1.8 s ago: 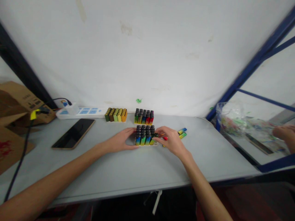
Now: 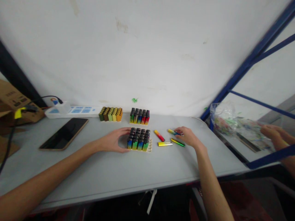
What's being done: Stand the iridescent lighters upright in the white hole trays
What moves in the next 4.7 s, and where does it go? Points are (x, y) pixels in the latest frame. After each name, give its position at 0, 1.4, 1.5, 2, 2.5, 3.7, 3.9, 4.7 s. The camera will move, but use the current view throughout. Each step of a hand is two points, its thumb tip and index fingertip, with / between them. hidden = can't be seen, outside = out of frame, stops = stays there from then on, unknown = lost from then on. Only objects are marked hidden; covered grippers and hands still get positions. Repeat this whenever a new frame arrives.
blue-yellow lighter: (174, 132) (152, 135) (152, 135) (152, 135) (152, 135) hidden hidden hidden
red-yellow lighter: (159, 136) (159, 136) (159, 136) (159, 136) (163, 132) (153, 137) stops
right hand: (176, 135)/(174, 132) (153, 136)/(150, 132) (153, 136)/(150, 132) (165, 135)/(165, 132) (164, 133)/(164, 132) (153, 138)/(156, 136) (154, 139)/(156, 138) (163, 135)/(162, 134)

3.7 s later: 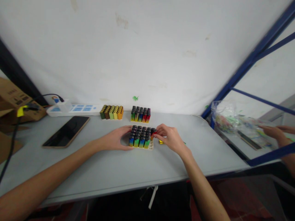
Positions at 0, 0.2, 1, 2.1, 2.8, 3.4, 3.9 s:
green-gold lighter: hidden hidden hidden (163, 134) (154, 136) stops
right hand: (154, 135)/(156, 133) (154, 137)/(156, 135) (163, 133)/(163, 132) (165, 135)/(163, 132) (156, 137)/(155, 134) (164, 136)/(162, 134) (171, 144)/(170, 142)

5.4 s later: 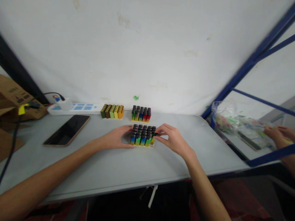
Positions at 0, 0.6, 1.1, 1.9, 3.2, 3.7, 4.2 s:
white hole tray of blue-green lighters: (142, 136) (142, 136) (143, 135) (139, 126) (144, 131) stops
left hand: (133, 146)/(136, 129) (134, 147)/(137, 130) (135, 146)/(137, 131) (134, 133)/(133, 123) (139, 139)/(138, 129) (139, 140)/(137, 127) (128, 124)/(130, 127)
right hand: (155, 137)/(155, 135) (155, 140)/(153, 138) (145, 141)/(146, 126) (128, 112)/(134, 107) (133, 117)/(136, 112) (155, 104)/(150, 105) (158, 115)/(158, 121)

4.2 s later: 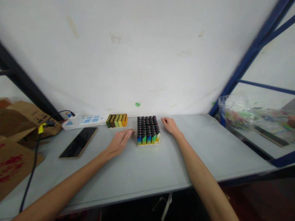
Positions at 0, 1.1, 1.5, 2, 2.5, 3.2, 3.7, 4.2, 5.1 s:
left hand: (132, 131)/(135, 134) (133, 136)/(128, 140) (134, 137)/(128, 141) (133, 135)/(129, 139) (149, 135)/(150, 122) (153, 138)/(154, 124) (150, 138)/(152, 123) (151, 137)/(151, 123) (144, 138)/(145, 123)
right hand: (161, 118)/(163, 124) (158, 121)/(159, 126) (158, 121)/(159, 126) (158, 119)/(159, 124) (158, 110)/(154, 110) (155, 117)/(153, 114) (157, 114)/(154, 112) (149, 123)/(147, 117) (147, 122)/(144, 115)

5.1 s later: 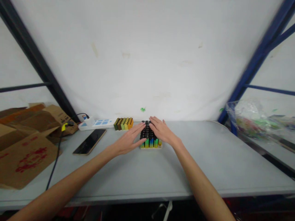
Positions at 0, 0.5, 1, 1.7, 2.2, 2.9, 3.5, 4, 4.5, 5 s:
white hole tray of blue-green lighters: (151, 141) (151, 141) (150, 141) (151, 141) (151, 141) (150, 140) (150, 140) (144, 137) (143, 131) (143, 131)
white hole tray of multicolored lighters: (149, 125) (151, 125) (150, 125) (150, 126) (150, 126) (149, 125) (153, 127) (173, 131) (176, 138) (186, 136)
left hand: (146, 140)/(148, 126) (145, 142)/(149, 129) (142, 140)/(145, 126) (143, 147)/(139, 125) (146, 148)/(146, 127) (142, 151)/(141, 127) (146, 152)/(143, 135) (142, 148)/(137, 132) (143, 142)/(132, 124) (153, 147)/(155, 131)
right hand: (150, 125)/(148, 119) (148, 132)/(147, 124) (145, 133)/(145, 123) (147, 130)/(148, 119) (145, 128)/(148, 118) (146, 124)/(145, 120) (140, 124)/(143, 127) (163, 129)/(165, 125) (164, 134)/(171, 127) (177, 124)/(183, 130)

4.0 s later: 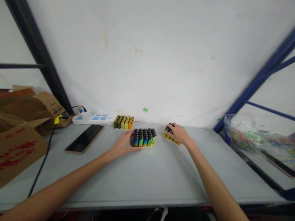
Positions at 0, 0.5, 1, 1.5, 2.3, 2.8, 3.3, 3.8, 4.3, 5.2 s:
white hole tray of multicolored lighters: (172, 135) (176, 143) (185, 142) (189, 147) (182, 145) (181, 146) (179, 146) (179, 145) (179, 146) (177, 146)
bunch of iridescent lighters: hidden hidden hidden (194, 147) (189, 146) (188, 147) (189, 149) (189, 149) (190, 149) (191, 148)
left hand: (142, 150)/(138, 132) (143, 144)/(134, 124) (157, 152)/(161, 136) (195, 158)/(184, 132) (187, 158)/(181, 132) (187, 158)/(180, 132) (186, 160)/(179, 132) (187, 160)/(179, 133) (187, 161)/(179, 132) (184, 160)/(178, 134)
right hand: (165, 133)/(166, 128) (166, 138)/(173, 131) (178, 129)/(183, 136) unknown

